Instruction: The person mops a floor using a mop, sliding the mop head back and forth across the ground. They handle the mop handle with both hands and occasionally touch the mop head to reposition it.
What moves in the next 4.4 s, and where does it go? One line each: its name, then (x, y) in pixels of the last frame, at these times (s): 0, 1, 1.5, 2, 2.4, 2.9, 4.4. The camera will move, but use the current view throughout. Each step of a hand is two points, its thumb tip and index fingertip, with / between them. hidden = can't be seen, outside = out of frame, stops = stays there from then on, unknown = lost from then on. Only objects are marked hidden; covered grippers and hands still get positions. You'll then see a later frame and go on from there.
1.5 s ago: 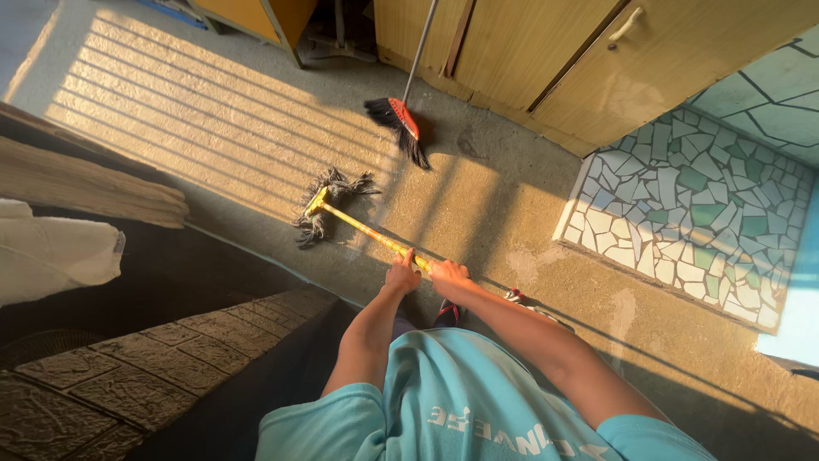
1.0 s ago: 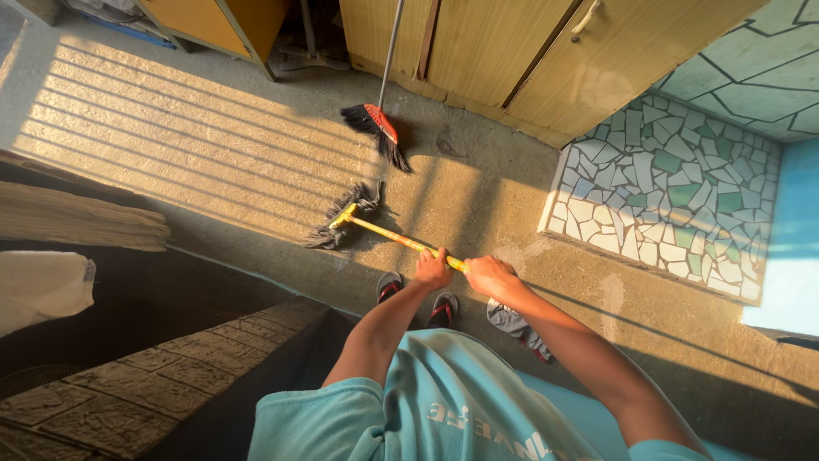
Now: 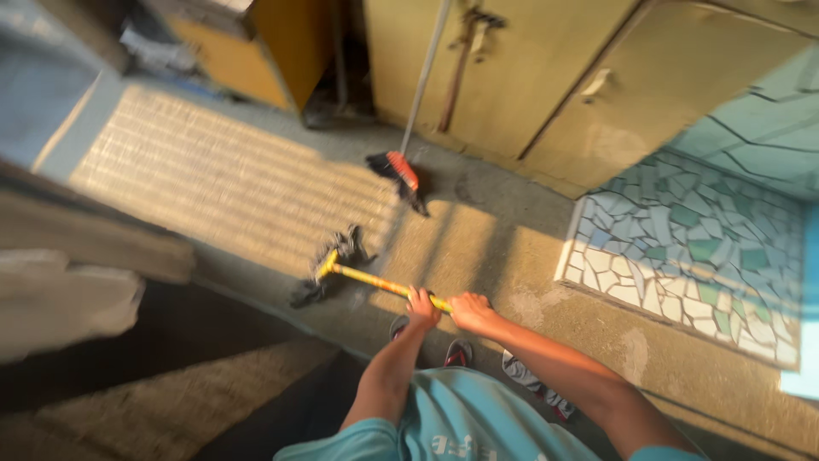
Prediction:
string mop with yellow handle: (366, 278) (353, 281) (418, 273) (404, 274) (382, 278) (431, 322) (323, 275)
left hand: (441, 302)/(431, 284) (423, 307)/(400, 286) (482, 309)/(482, 299) (474, 307)/(470, 306) (463, 313)/(459, 312) (519, 357)/(507, 340) (397, 308)/(390, 292)
right hand: (453, 315)/(451, 307) (424, 317)/(422, 311) (508, 322)/(504, 315) (488, 324)/(485, 313) (481, 328)/(477, 316) (543, 368)/(538, 358) (408, 321)/(410, 309)

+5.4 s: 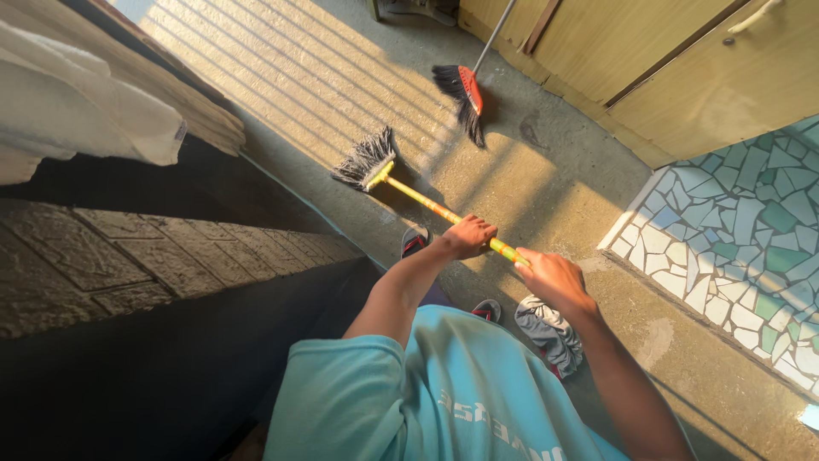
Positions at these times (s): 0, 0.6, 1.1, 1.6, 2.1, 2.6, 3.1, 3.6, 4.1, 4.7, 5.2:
string mop with yellow handle: (420, 199) (353, 160) (390, 174) (403, 187) (329, 153) (391, 180) (373, 165) (328, 143) (415, 186) (379, 164) (344, 154)
left hand: (490, 248)/(489, 238) (410, 206)/(406, 193) (457, 221)/(456, 214) (480, 232)/(470, 231) (389, 200)/(384, 183) (447, 225)/(444, 210) (433, 216)/(432, 202) (382, 195)/(375, 168) (480, 241)/(476, 218) (448, 209)/(437, 203) (414, 200)/(409, 185)
right hand: (518, 266)/(519, 249) (418, 221)/(416, 210) (467, 237)/(469, 228) (498, 253)/(496, 234) (395, 214)/(400, 202) (464, 242)/(468, 231) (449, 245)/(448, 224) (398, 206)/(396, 189) (500, 258)/(497, 238) (457, 232)/(456, 216) (427, 220)/(425, 202)

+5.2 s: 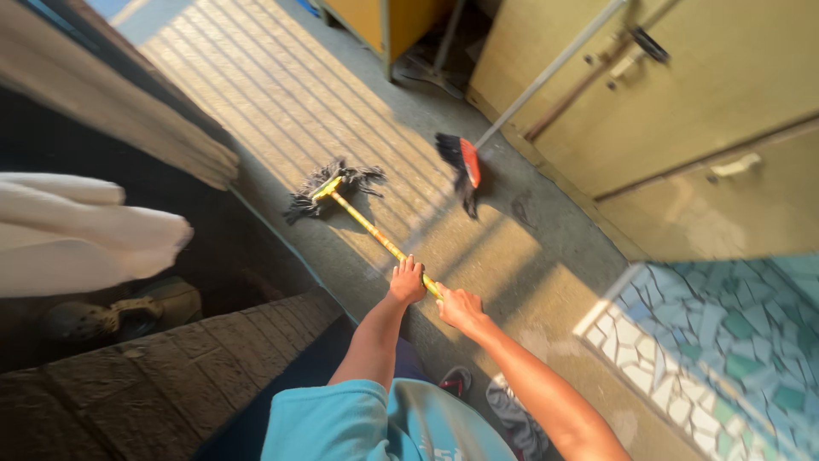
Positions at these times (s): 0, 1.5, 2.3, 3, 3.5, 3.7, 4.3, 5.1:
string mop with yellow handle: (366, 224) (412, 242) (512, 318) (416, 250) (425, 253) (454, 279) (484, 305) (400, 269)
left hand: (428, 277)/(424, 261) (451, 294)/(454, 282) (558, 377)/(559, 364) (454, 309)/(456, 276) (472, 306)/(471, 287) (505, 330)/(504, 312) (542, 360)/(537, 349) (442, 316)/(443, 294)
right hand: (439, 304)/(438, 284) (465, 325)/(464, 307) (615, 434)/(613, 411) (472, 327)/(472, 307) (496, 341)/(498, 323) (539, 368)/(537, 349) (598, 407)/(595, 385) (461, 350)/(460, 334)

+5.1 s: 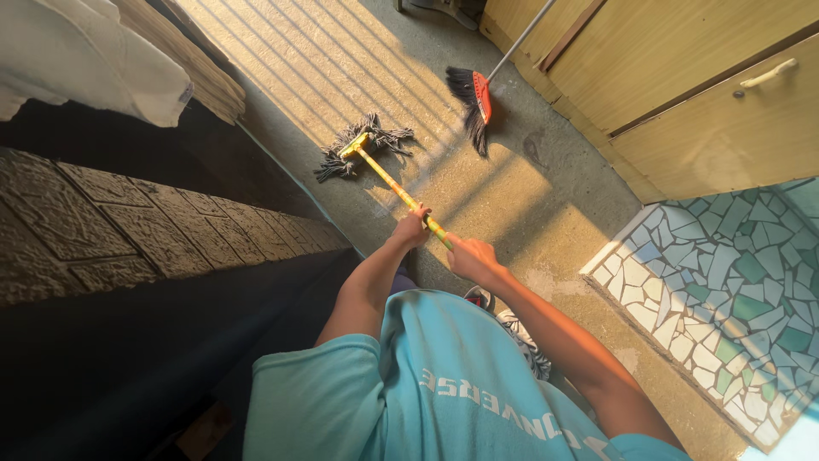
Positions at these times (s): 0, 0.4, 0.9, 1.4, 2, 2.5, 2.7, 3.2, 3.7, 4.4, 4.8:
string mop with yellow handle: (388, 179) (436, 196) (445, 192) (367, 155) (442, 200) (458, 216) (438, 201) (366, 159) (360, 169) (434, 193) (406, 161)
left hand: (432, 229)/(433, 208) (494, 246)/(494, 231) (504, 246)/(503, 235) (426, 209)/(417, 180) (499, 250)/(502, 232) (514, 264)/(516, 249) (489, 245)/(491, 228) (419, 193)/(421, 189) (420, 207)/(411, 187) (488, 230)/(484, 230) (474, 212)/(464, 211)
right hand: (449, 253)/(449, 239) (524, 270)/(521, 252) (547, 273)/(544, 254) (442, 234)/(437, 212) (543, 276)/(538, 252) (569, 289)/(565, 271) (533, 263)/(532, 246) (456, 217)/(455, 201) (440, 235)/(437, 215) (547, 270)/(542, 247) (522, 265)/(519, 240)

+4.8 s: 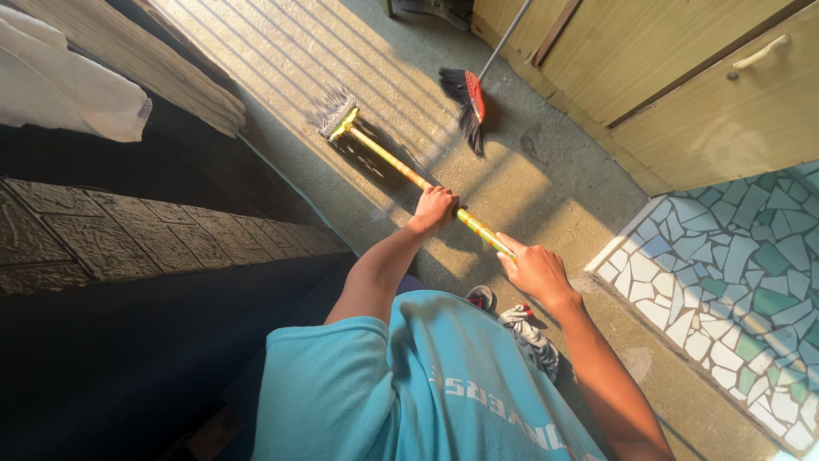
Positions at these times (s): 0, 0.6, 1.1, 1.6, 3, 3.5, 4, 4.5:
string mop with yellow handle: (389, 159) (411, 198) (369, 168) (352, 157) (358, 153) (426, 193) (371, 155) (359, 156)
left hand: (461, 209)/(452, 208) (474, 241)/(472, 232) (428, 214)/(426, 197) (415, 212)/(407, 188) (423, 211)/(419, 189) (497, 248)/(490, 242) (429, 210)/(429, 193) (419, 208)/(416, 188)
right hand: (502, 257)/(500, 233) (514, 259)/(511, 243) (450, 231)/(449, 213) (430, 229)/(428, 209) (437, 227)/(434, 207) (531, 269)/(525, 247) (445, 232)/(444, 212) (434, 226)/(431, 209)

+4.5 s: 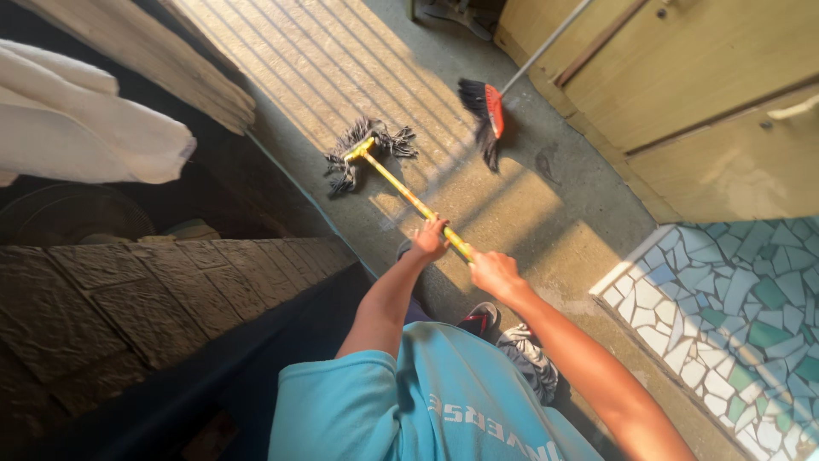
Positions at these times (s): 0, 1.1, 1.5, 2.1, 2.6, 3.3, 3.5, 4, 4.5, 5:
string mop with yellow handle: (397, 184) (400, 182) (374, 175) (512, 248) (443, 193) (445, 200) (477, 228) (451, 199) (380, 161) (493, 225)
left hand: (453, 240)/(450, 218) (449, 243)/(448, 217) (425, 231)/(417, 206) (564, 308)/(563, 298) (482, 249)/(483, 238) (504, 257)/(503, 241) (538, 290)/(537, 277) (497, 263)/(499, 251) (426, 221)/(422, 195) (551, 293)/(547, 271)
right hand: (472, 266)/(469, 246) (472, 272)/(465, 250) (450, 260)/(443, 241) (617, 352)/(610, 323) (507, 285)/(502, 262) (536, 286)/(530, 263) (579, 326)/(576, 300) (523, 297)/(523, 273) (440, 242)/(438, 225) (589, 329)/(584, 301)

